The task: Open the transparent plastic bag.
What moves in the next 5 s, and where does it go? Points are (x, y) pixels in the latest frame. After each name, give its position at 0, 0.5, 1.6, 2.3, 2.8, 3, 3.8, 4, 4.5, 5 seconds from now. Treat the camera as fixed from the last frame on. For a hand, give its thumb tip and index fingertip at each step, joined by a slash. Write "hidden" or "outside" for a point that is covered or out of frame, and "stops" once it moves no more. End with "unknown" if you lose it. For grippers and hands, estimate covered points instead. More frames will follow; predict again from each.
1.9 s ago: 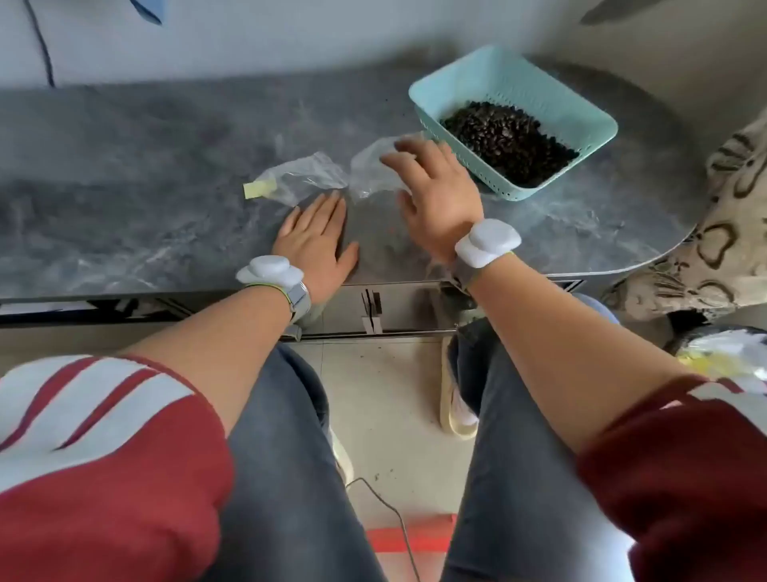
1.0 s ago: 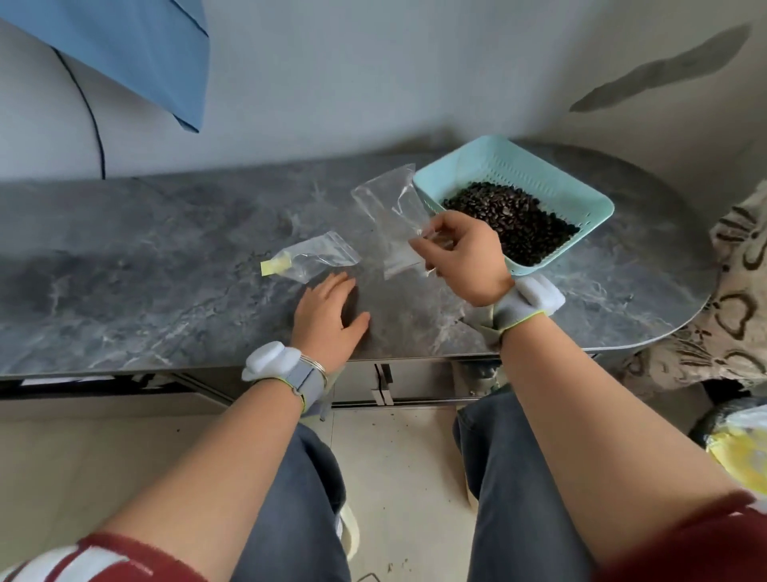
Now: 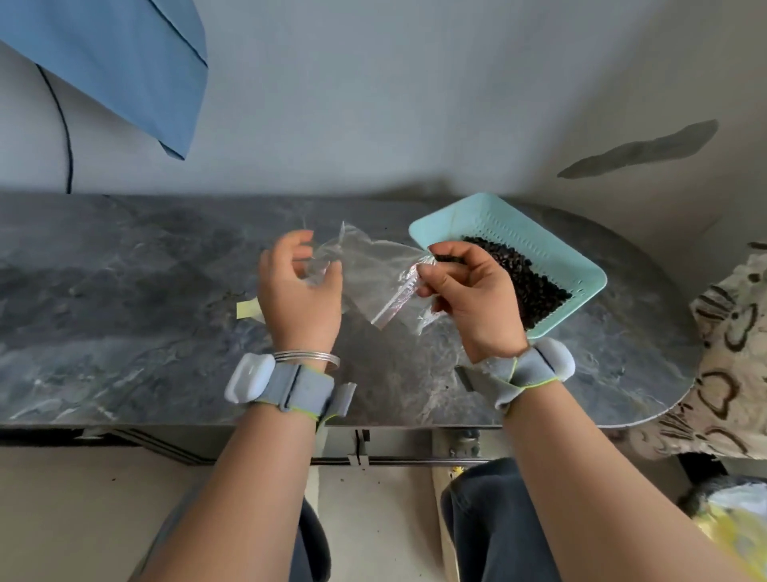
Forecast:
transparent zip bag: (374, 274) (399, 261) (405, 281) (407, 294) (414, 299) (418, 304) (412, 289) stops
left hand: (336, 261)/(318, 237) (406, 274)/(387, 268) (387, 288)/(385, 287) (397, 285)/(396, 295) (405, 297)/(411, 295) (409, 298)/(409, 296) (408, 300)/(398, 299) (407, 297)/(398, 296) (404, 284)/(399, 295) (401, 289)/(400, 296)
right hand: (420, 268)/(433, 253) (430, 237)/(449, 232) (441, 252)/(461, 249) (433, 256)/(449, 251) (433, 254)/(446, 250) (433, 253)/(445, 249) (417, 271)/(417, 281) (419, 273)/(422, 285) (425, 275)/(424, 286) (427, 280)/(430, 294)

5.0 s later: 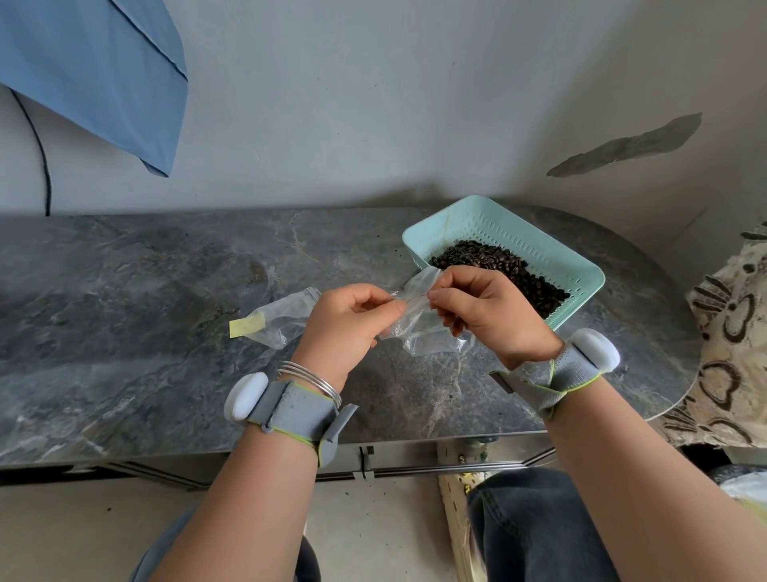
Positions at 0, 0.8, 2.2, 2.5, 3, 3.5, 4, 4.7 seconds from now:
transparent zip bag: (412, 307) (421, 310) (405, 315) (406, 311) (408, 315) (400, 313) (400, 313) (401, 321)
left hand: (402, 303)/(402, 310) (409, 306)/(411, 306) (396, 301)/(398, 302) (397, 297)/(397, 298) (394, 297)/(395, 304) (394, 292)/(396, 291) (394, 291)/(394, 288) (393, 304)/(397, 308)
right hand: (429, 292)/(434, 307) (429, 289)/(439, 302) (416, 301)/(410, 303) (416, 296)/(414, 304) (413, 298)/(411, 305) (411, 296)/(414, 304) (413, 299)/(421, 309) (412, 300)/(411, 312)

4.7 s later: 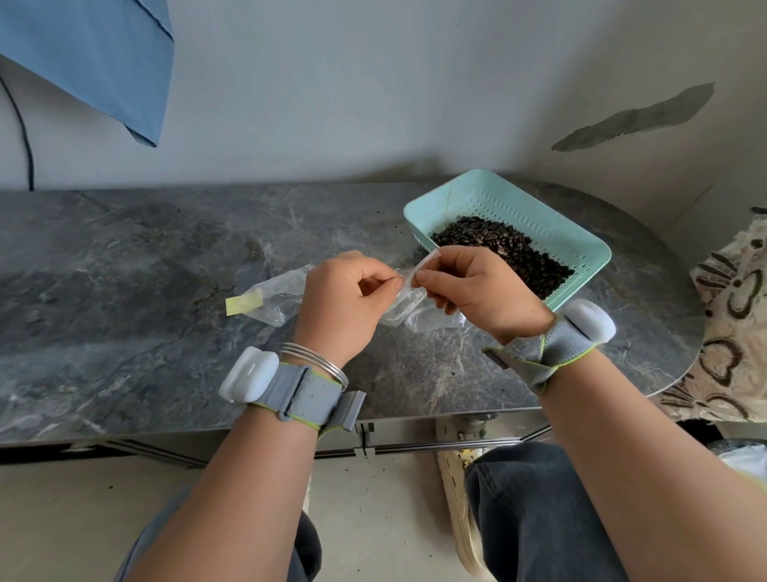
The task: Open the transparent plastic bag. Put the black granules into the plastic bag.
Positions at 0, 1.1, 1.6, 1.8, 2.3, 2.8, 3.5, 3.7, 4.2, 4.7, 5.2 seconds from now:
transparent zip bag: (404, 296) (406, 282) (408, 287) (411, 289) (396, 280) (352, 233) (351, 245) (362, 244) (417, 262) (434, 277) (433, 270)
teal plastic basket: (507, 242) (507, 242) (507, 242) (507, 242) (507, 242) (484, 271) (447, 304) stops
handful of black granules: hidden hidden hidden hidden hidden hidden hidden hidden (470, 265) (479, 211) (470, 215)
left hand: (396, 279)/(399, 283) (389, 266)/(388, 263) (374, 275)/(397, 292) (395, 287)/(392, 291) (392, 273)/(379, 268) (340, 250)/(339, 250) (341, 259)/(336, 253) (372, 255)/(355, 250) (412, 282)/(404, 275) (433, 293)/(425, 282) (436, 281)/(424, 267)
right hand: (415, 274)/(414, 287) (425, 263)/(428, 286) (427, 272)/(431, 283) (432, 271)/(434, 283) (453, 255)/(452, 258) (423, 309)/(432, 320) (382, 280)/(396, 264) (402, 288)/(414, 280) (460, 229)/(460, 249) (487, 168)/(478, 185) (470, 189)/(466, 197)

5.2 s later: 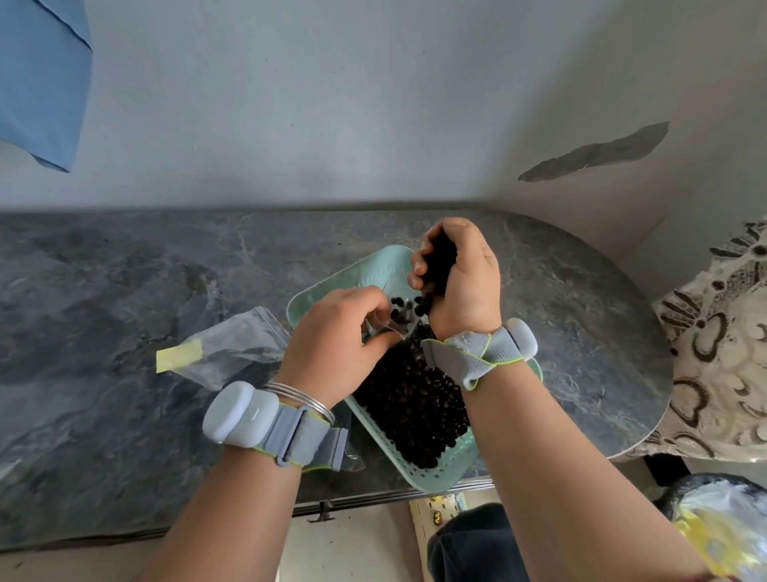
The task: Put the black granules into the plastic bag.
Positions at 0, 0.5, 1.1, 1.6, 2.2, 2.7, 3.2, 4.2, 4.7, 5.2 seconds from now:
handful of black granules: (439, 262) (440, 258) hidden hidden (437, 289) (440, 277) (445, 262) hidden hidden (439, 267)
left hand: (402, 333)/(389, 318) (397, 324)/(390, 308) (383, 309)/(377, 305) (375, 315)/(367, 309) (393, 327)/(383, 316) (398, 331)/(387, 321) (399, 328)/(388, 317) (382, 323)/(372, 322) (384, 317)/(375, 311) (403, 329)/(387, 321)
right hand: (439, 232)/(433, 242) (440, 228)/(435, 244) (434, 242)/(427, 267) (387, 373)/(414, 348) (425, 257)/(426, 280) (442, 244)/(444, 250) (437, 240)/(436, 260) (384, 413)/(393, 364) (402, 356)/(408, 355) (447, 221)/(435, 243)

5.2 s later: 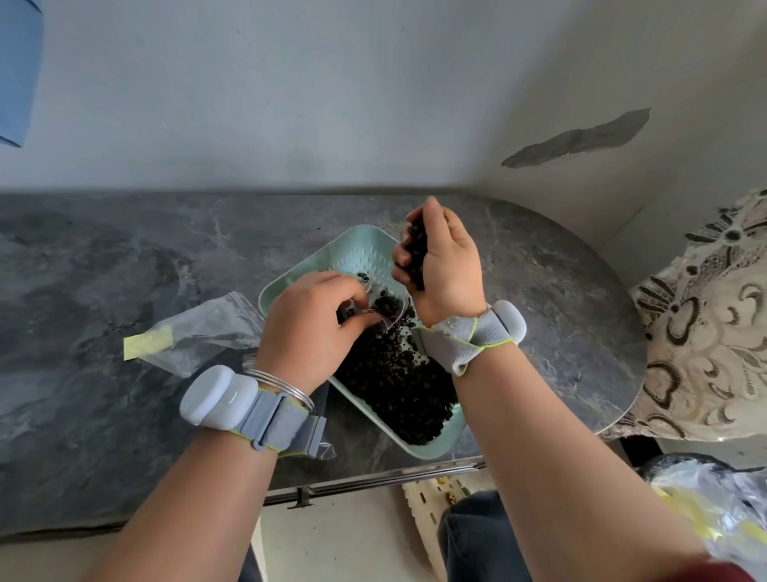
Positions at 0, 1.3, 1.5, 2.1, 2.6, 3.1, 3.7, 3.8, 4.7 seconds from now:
transparent zip bag: (381, 312) (365, 307) (356, 297) (342, 299) (351, 310) (383, 319) (370, 316) (363, 315) (375, 328)
handful of black granules: (416, 250) (441, 236) (432, 263) (406, 320) (387, 363) (417, 273) hidden hidden (399, 269)
left hand: (379, 314)/(363, 305) (373, 273)/(363, 275) (363, 263)/(350, 270) (337, 254)/(326, 257) (342, 278)/(332, 280) (381, 311)/(376, 305) (363, 288)/(359, 286) (354, 279)/(350, 277) (369, 307)/(374, 305)
right hand: (424, 203)/(411, 225) (452, 203)/(451, 222) (420, 237)/(423, 246) (361, 390)/(362, 322) (381, 367)/(374, 355) (395, 262)/(395, 269) (430, 248)/(408, 252) (412, 302)/(423, 310) (398, 271)/(381, 266)

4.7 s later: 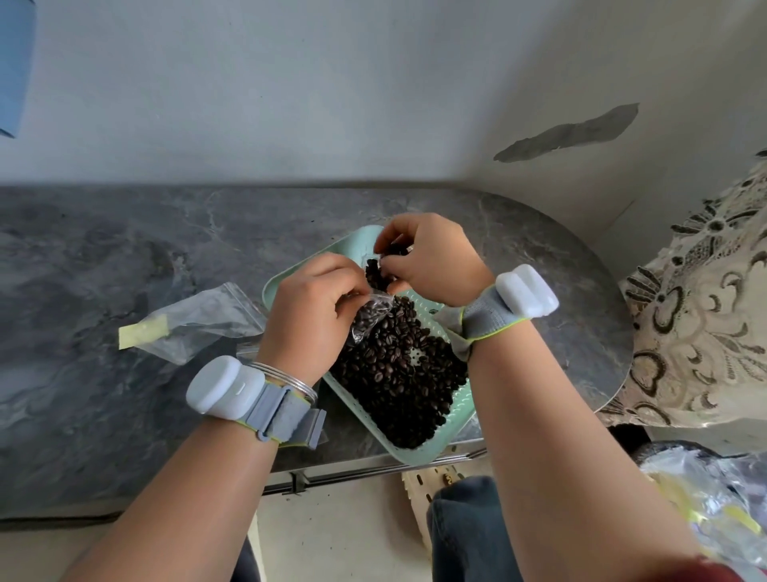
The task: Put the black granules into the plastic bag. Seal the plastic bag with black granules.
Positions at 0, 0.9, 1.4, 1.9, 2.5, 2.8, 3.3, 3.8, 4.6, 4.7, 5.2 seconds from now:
transparent zip bag: (368, 316) (359, 305) (375, 295) (379, 284) (371, 286) (370, 294) (370, 297) (368, 291) stops
left hand: (362, 296)/(367, 293) (341, 267)/(347, 248) (348, 268)/(342, 238) (351, 271)/(342, 240) (339, 261)/(335, 235) (361, 274)/(355, 255) (357, 267)/(354, 269) (338, 260)/(337, 253) (339, 259)/(339, 263) (339, 260)/(339, 263) (330, 257)/(332, 262)
right hand: (390, 261)/(373, 255) (382, 295)/(372, 286) (393, 255)/(388, 253) (400, 253)/(405, 229) (401, 254)/(418, 229) (388, 268)/(387, 262) (386, 264)/(386, 260) (385, 263)/(387, 252) (370, 255)/(368, 255) (364, 260)/(363, 253) (360, 261)/(360, 256)

